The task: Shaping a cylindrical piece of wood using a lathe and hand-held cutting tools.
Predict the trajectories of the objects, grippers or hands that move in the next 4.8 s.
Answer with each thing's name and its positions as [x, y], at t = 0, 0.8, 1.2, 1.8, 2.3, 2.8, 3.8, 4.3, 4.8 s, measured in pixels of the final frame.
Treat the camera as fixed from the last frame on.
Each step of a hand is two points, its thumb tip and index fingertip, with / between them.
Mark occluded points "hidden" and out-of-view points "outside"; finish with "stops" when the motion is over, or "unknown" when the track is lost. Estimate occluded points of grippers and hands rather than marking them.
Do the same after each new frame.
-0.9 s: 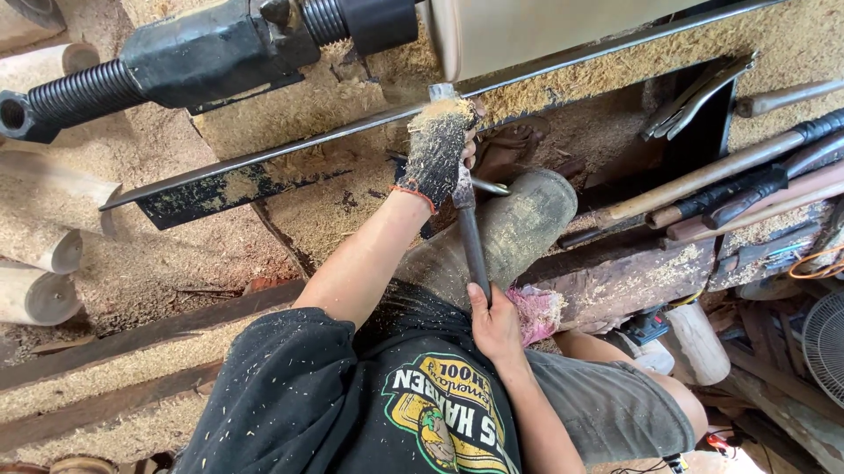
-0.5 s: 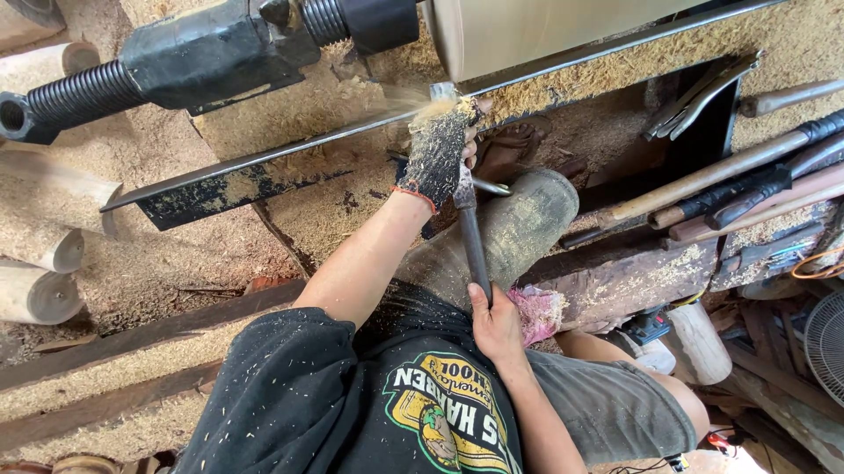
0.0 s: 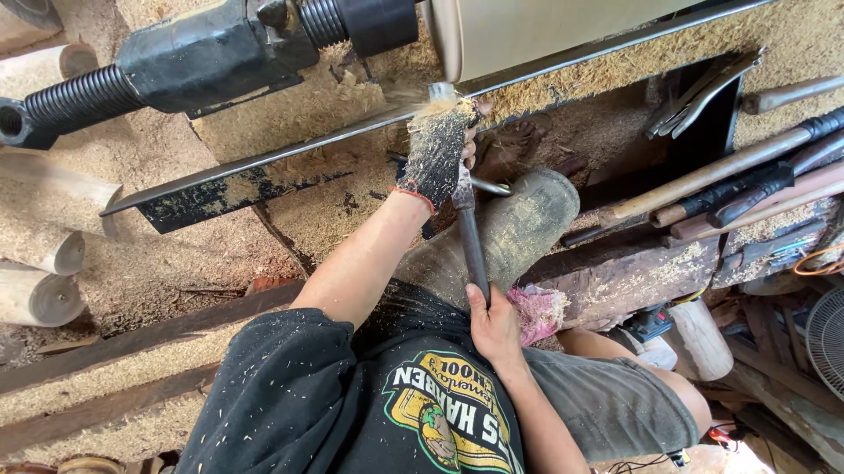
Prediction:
left hand: [484, 107]/[474, 113] [469, 107]/[479, 116] [474, 110]/[478, 118] [465, 112]/[478, 119] [468, 110]/[477, 120] [472, 103]/[490, 104] [465, 104]/[486, 103] [476, 103]/[477, 113] [489, 104]/[466, 112]
right hand: [470, 287]/[476, 302] [457, 293]/[459, 306] stops

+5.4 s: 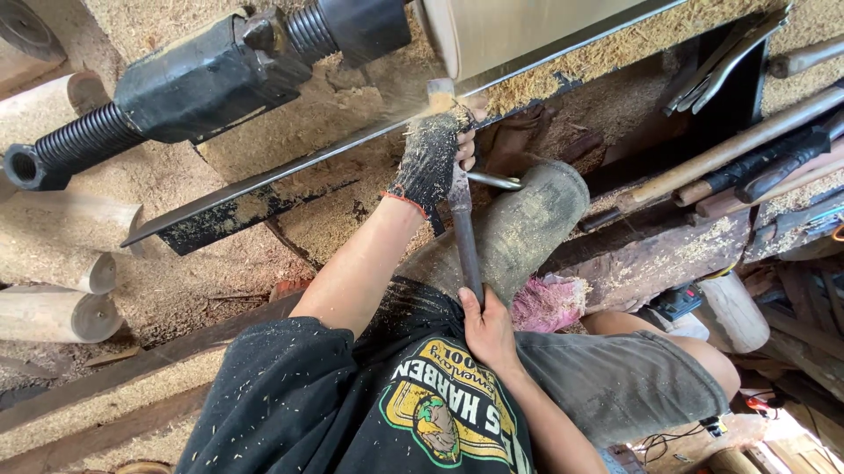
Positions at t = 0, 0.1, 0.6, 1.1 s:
left hand: [463, 109]/[463, 116] [481, 118]/[484, 109] [455, 112]/[460, 121] [477, 96]/[483, 91]
right hand: [464, 290]/[469, 301] [464, 290]/[469, 300] [461, 286]/[467, 295] [464, 270]/[470, 283]

